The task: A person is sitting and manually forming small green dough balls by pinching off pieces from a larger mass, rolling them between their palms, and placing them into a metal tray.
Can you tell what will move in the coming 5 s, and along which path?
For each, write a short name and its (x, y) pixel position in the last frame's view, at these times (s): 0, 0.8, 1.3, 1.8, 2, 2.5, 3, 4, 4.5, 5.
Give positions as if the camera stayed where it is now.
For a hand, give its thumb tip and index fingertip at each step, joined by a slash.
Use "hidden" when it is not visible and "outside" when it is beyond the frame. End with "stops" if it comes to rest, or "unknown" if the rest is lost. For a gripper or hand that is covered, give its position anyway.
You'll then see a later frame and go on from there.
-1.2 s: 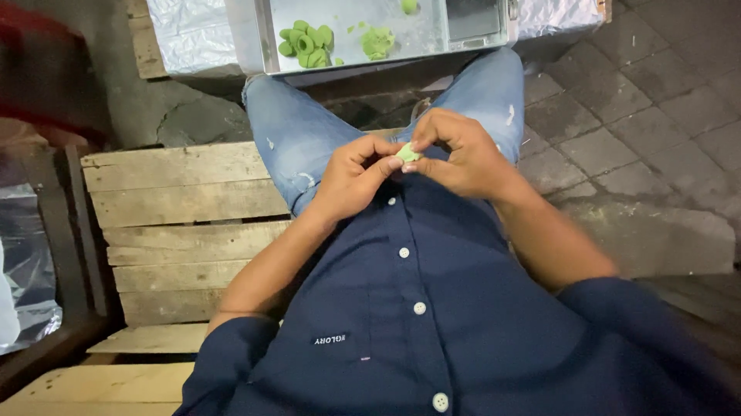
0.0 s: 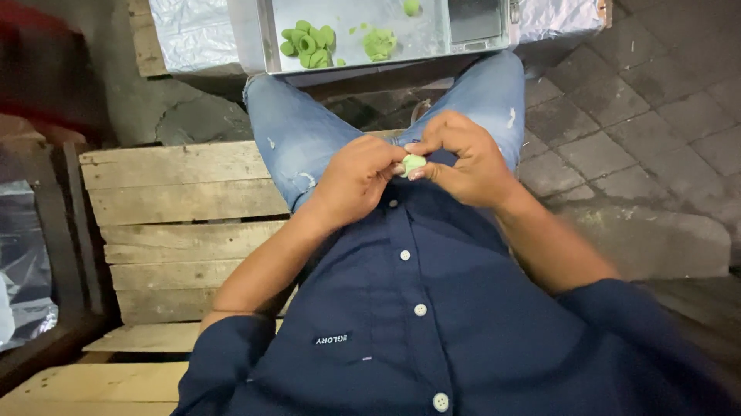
small green dough piece: (413, 164) (397, 138) (402, 149) (405, 149) (405, 144) (415, 148) (409, 135) (399, 138) (405, 136) (396, 140)
left hand: (399, 163)/(411, 162) (398, 142)/(412, 131) (397, 144)/(411, 131) (414, 165)/(413, 138) (410, 158)/(408, 130) (414, 165)/(397, 153) (403, 138)/(399, 131) (403, 145)/(403, 131) (396, 139)/(404, 122) (394, 127)/(401, 121)
right hand: (409, 171)/(415, 150) (404, 144)/(409, 134) (408, 161)/(405, 150) (413, 151)/(418, 128) (416, 141)/(418, 128) (427, 133)/(414, 135) (412, 141)/(406, 133) (410, 138)/(414, 118) (396, 150)/(406, 115) (389, 154)/(397, 126)

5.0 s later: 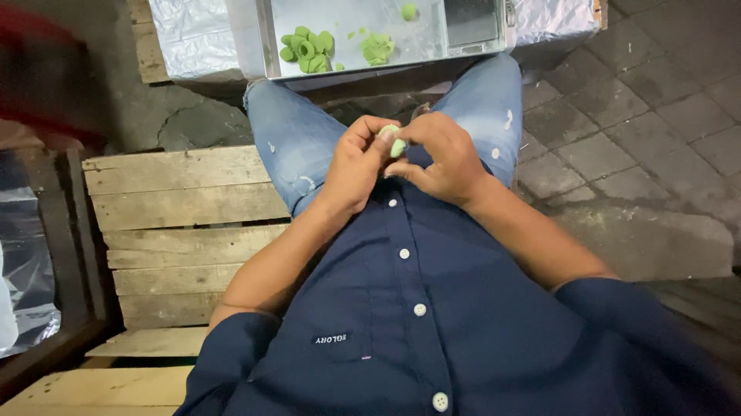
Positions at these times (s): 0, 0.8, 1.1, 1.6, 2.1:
small green dough piece: (395, 142) (401, 144) (402, 135) (404, 172) (391, 143)
left hand: (392, 130)/(400, 124) (400, 146)/(402, 137) (400, 137)/(396, 122) (413, 198)/(415, 151) (401, 155)/(396, 128)
right hand: (388, 157)/(395, 129) (406, 141)/(415, 134) (413, 136)/(410, 120) (411, 153)/(402, 153) (402, 143)/(401, 129)

